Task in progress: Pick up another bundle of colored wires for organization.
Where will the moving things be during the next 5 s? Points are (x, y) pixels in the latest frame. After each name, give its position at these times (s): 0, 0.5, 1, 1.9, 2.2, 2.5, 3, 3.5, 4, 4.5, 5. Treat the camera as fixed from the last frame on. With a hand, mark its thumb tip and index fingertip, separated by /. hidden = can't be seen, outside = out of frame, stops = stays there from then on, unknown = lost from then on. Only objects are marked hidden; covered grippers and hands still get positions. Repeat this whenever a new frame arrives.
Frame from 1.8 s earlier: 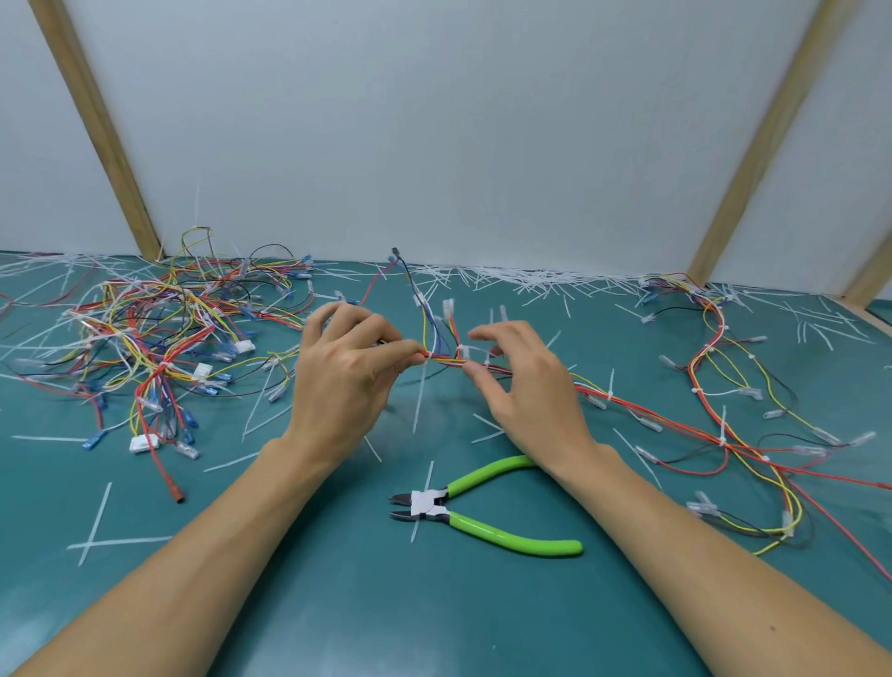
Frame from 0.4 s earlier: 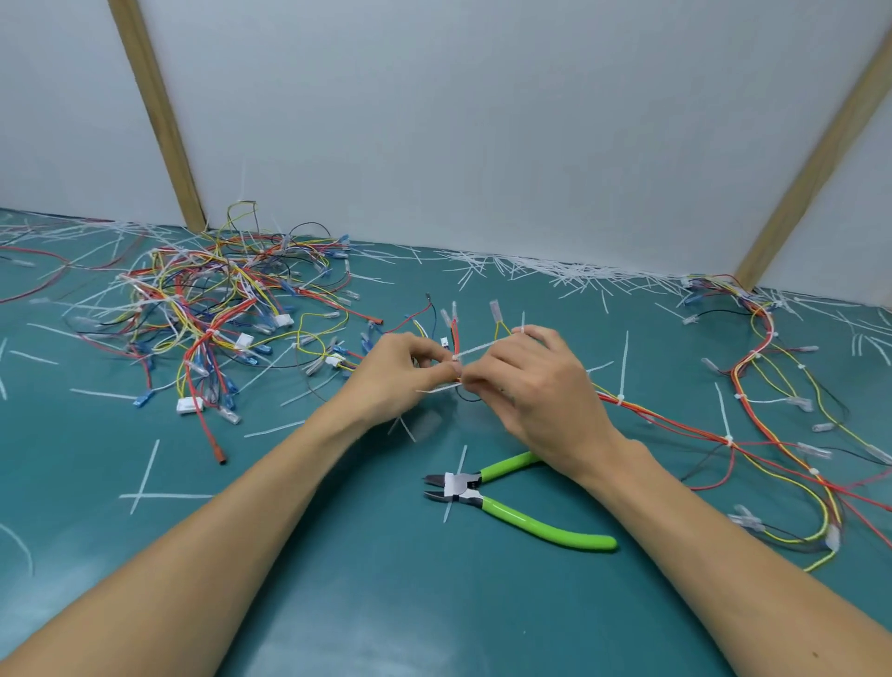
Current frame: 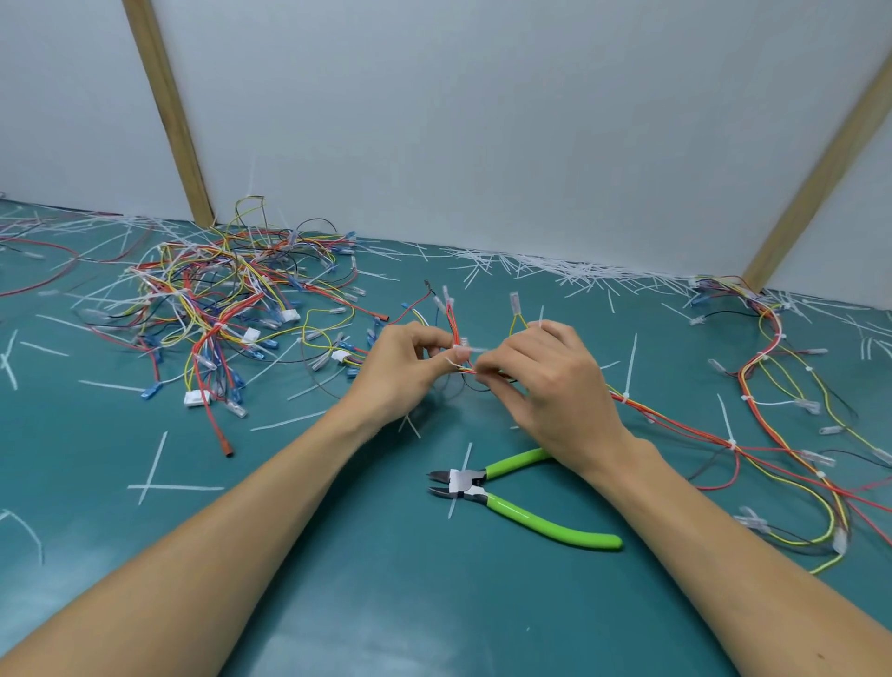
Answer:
zip-tied bundle of colored wires: (467, 368) (471, 368) (473, 366) (483, 356) (477, 342) (471, 337) (466, 332) (474, 329) (480, 334) (476, 332) (498, 337)
left hand: (469, 345)/(467, 355) (462, 348)/(476, 348) (462, 357)/(476, 343) (470, 353)/(475, 351) (459, 343)/(462, 339) (448, 339)/(454, 337) (448, 331)/(440, 328) (477, 341)/(486, 335) (478, 356)/(482, 347) (466, 371)/(475, 379) (476, 358)/(500, 337)
right hand: (484, 364)/(489, 365) (489, 364)/(491, 365) (496, 366)/(494, 368) (504, 352)/(509, 323) (510, 348)/(559, 278) (510, 349)/(560, 290) (520, 348)/(520, 349) stops

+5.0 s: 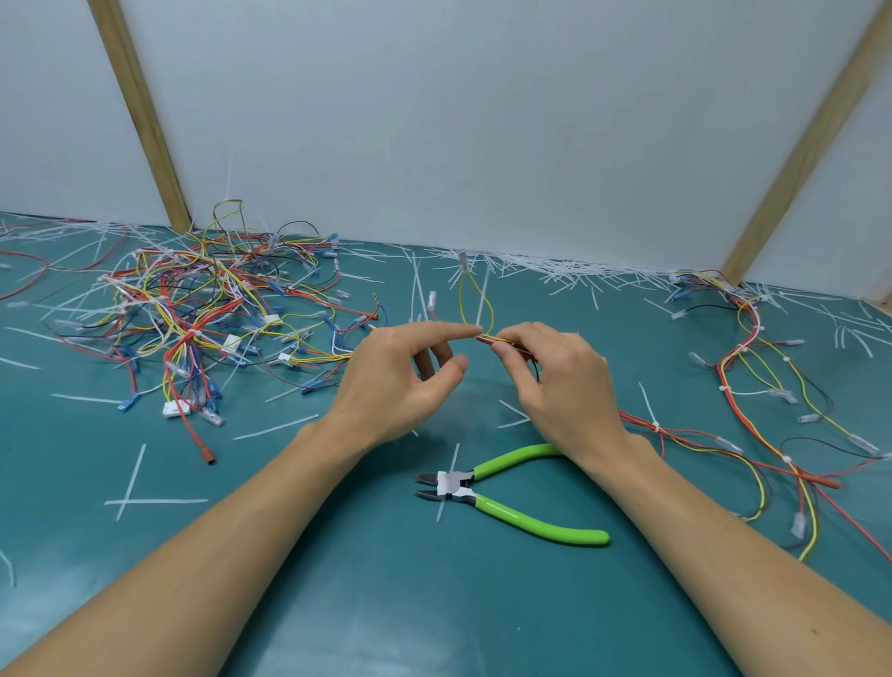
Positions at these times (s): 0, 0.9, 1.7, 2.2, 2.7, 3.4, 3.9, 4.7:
zip-tied bundle of colored wires: (482, 336) (476, 356) (434, 324) (410, 315) (402, 310) (395, 311) (346, 302) (326, 298)
left hand: (460, 358)/(484, 336) (476, 352)/(472, 351) (423, 326)/(427, 312) (465, 334)/(474, 325) (453, 334)/(458, 343) (443, 327)/(442, 349) (390, 307)/(402, 333) (363, 296)/(380, 312)
right hand: (502, 341)/(500, 346) (479, 352)/(502, 346) (500, 350)/(500, 352) (505, 339)/(499, 338) (494, 341)/(498, 341) (493, 351)/(495, 351) (530, 332)/(547, 310) (501, 354)/(497, 345)

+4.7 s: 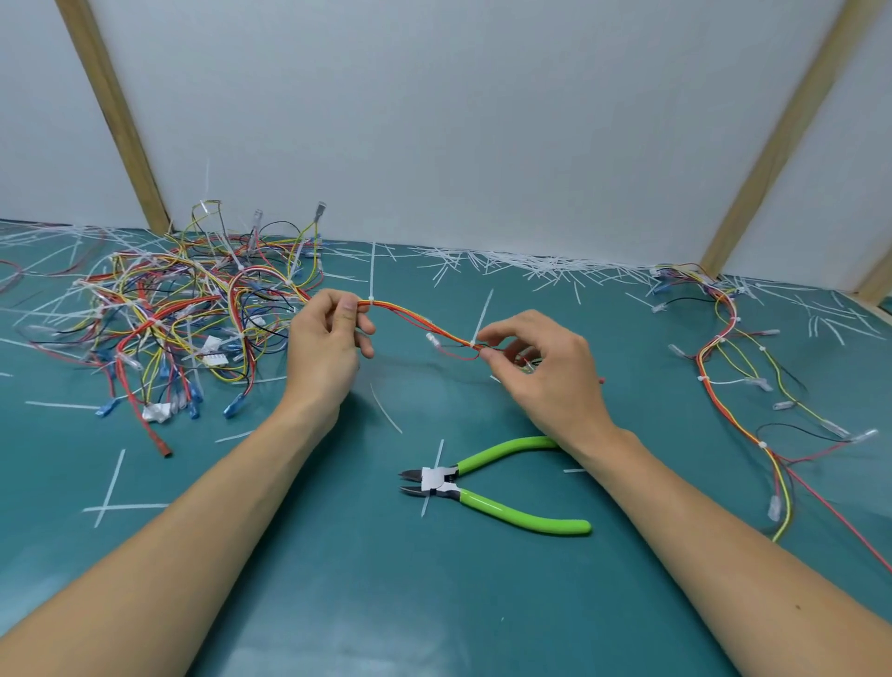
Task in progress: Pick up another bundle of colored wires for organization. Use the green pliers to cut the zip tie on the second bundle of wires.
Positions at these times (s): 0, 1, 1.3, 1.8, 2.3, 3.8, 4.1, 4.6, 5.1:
green-handled cutting pliers: (479, 483) (479, 483) (479, 483) (479, 452) (520, 347) (615, 333) (658, 294) (553, 322) (617, 291)
zip-tied bundle of colored wires: (307, 297) (269, 294) (287, 297) (327, 304) (418, 346) (565, 321) (558, 321) (524, 318) (581, 319)
left hand: (345, 295)/(362, 311) (309, 284)/(325, 298) (332, 292)/(345, 309) (380, 317)/(384, 336) (455, 373)/(453, 393) (446, 361)/(446, 363) (431, 317)/(424, 337) (427, 336)/(472, 325) (404, 319)/(424, 326)
right hand: (483, 349)/(479, 341) (626, 297)/(586, 303) (468, 425)/(480, 418) (492, 480)/(505, 444) (527, 337)/(488, 377) (583, 328)/(565, 315) (603, 309)/(614, 296) (515, 370)/(527, 334) (561, 310)/(587, 309)

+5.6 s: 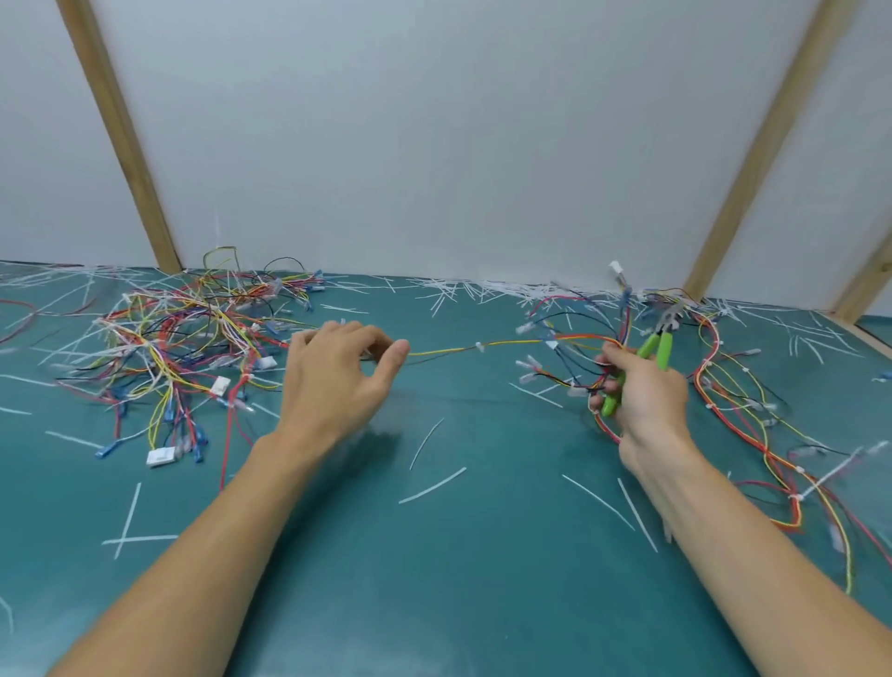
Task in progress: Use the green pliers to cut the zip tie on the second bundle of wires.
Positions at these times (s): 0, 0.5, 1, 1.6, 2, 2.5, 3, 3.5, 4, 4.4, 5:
green-handled cutting pliers: (647, 356) (656, 343) (696, 347) (566, 347) (536, 353) (534, 355) (571, 342) (531, 357) (571, 343) (507, 385) (503, 385)
zip-tied bundle of colored wires: (602, 363) (608, 369) (641, 401) (534, 391) (478, 411) (500, 391) (529, 392) (494, 398) (515, 395) (488, 397) (485, 402)
left hand: (402, 339)/(390, 354) (368, 362)/(366, 365) (244, 347)/(221, 320) (454, 359)/(461, 367) (365, 361)/(372, 368) (448, 395)/(470, 387) (450, 377)/(457, 371) (474, 385)/(471, 387) (484, 384)/(476, 376) (439, 388)/(446, 386) (451, 399)/(464, 395)
right hand: (601, 350)/(605, 356) (604, 345)/(615, 341) (649, 336)/(656, 339) (525, 372)/(528, 365) (497, 390)/(498, 377) (488, 377)/(506, 367) (532, 359)/(541, 365) (493, 395)/(503, 383) (541, 382)/(541, 364) (498, 409)/(502, 392) (490, 406)/(496, 393)

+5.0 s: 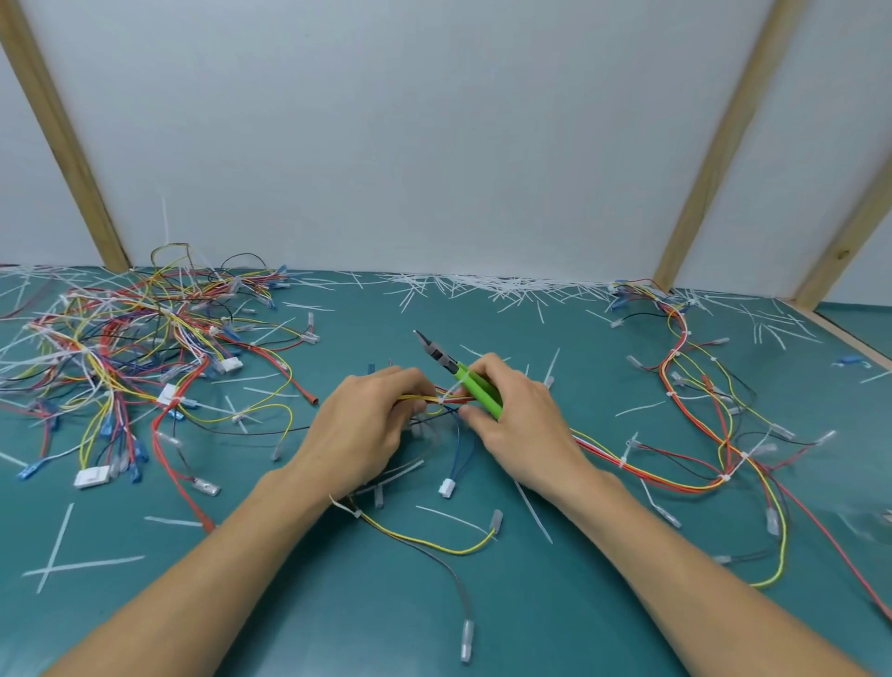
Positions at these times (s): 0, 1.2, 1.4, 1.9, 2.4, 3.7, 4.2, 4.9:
green-handled cutting pliers: (471, 382) (499, 374) (487, 384) (482, 388) (480, 391) (477, 399) (477, 398) (508, 363)
left hand: (417, 399)/(432, 394) (396, 370)/(393, 392) (393, 370)/(388, 392) (396, 373)/(393, 393) (402, 376)/(400, 395) (400, 377)/(400, 398) (400, 377)/(399, 399) (388, 366)/(389, 391)
right hand: (459, 404)/(464, 391) (485, 379)/(501, 373) (469, 398)/(487, 377) (466, 401)/(478, 377) (465, 400)/(475, 379) (464, 400)/(471, 402) (465, 399)/(472, 400) (485, 370)/(519, 383)

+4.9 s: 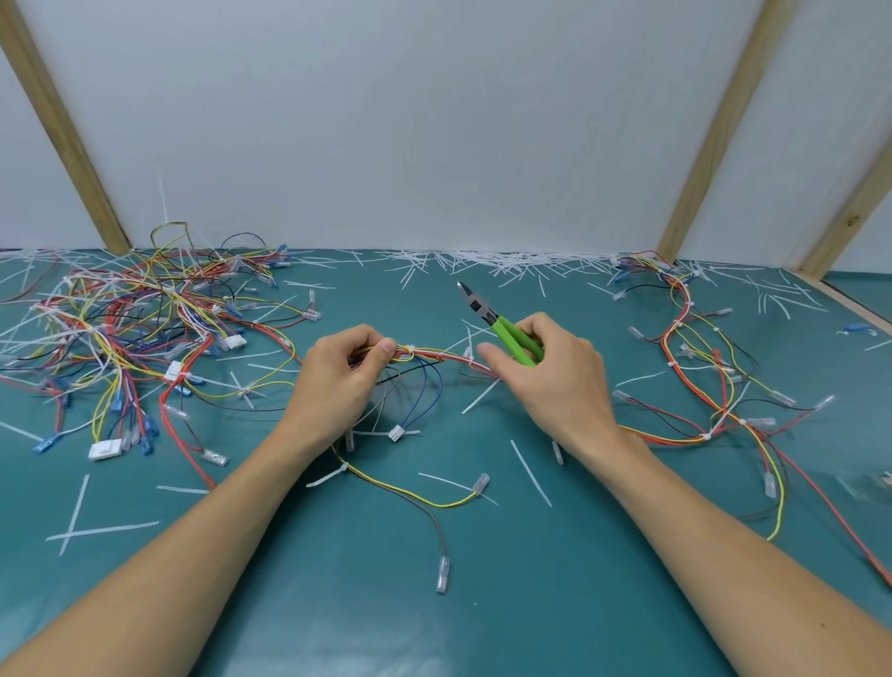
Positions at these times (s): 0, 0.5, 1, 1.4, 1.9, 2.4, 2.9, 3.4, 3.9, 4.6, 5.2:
green-handled cutting pliers: (507, 334) (507, 330) (496, 332) (475, 340) (451, 362) (462, 353) (473, 347) (482, 335) (484, 362) stops
zip-tied bundle of colored wires: (460, 359) (472, 346) (464, 354) (455, 352) (438, 365) (437, 360) (435, 366) (440, 364) (419, 351) stops
left hand: (389, 339)/(390, 364) (402, 345)/(405, 347) (385, 355)/(389, 341) (423, 356)/(430, 341) (424, 364)/(452, 357) (419, 357)/(422, 362) (412, 366)/(416, 373) (407, 362)/(411, 369) (400, 349)/(406, 350) stops
right hand: (484, 341)/(519, 354) (496, 348)/(515, 341) (484, 352)/(503, 347) (477, 358)/(485, 341) (466, 377)/(466, 356) (469, 374)/(472, 352) (446, 367)/(471, 345) (462, 353)/(478, 324) (468, 378)/(486, 360) (470, 380)/(486, 362) (478, 377)/(485, 359)

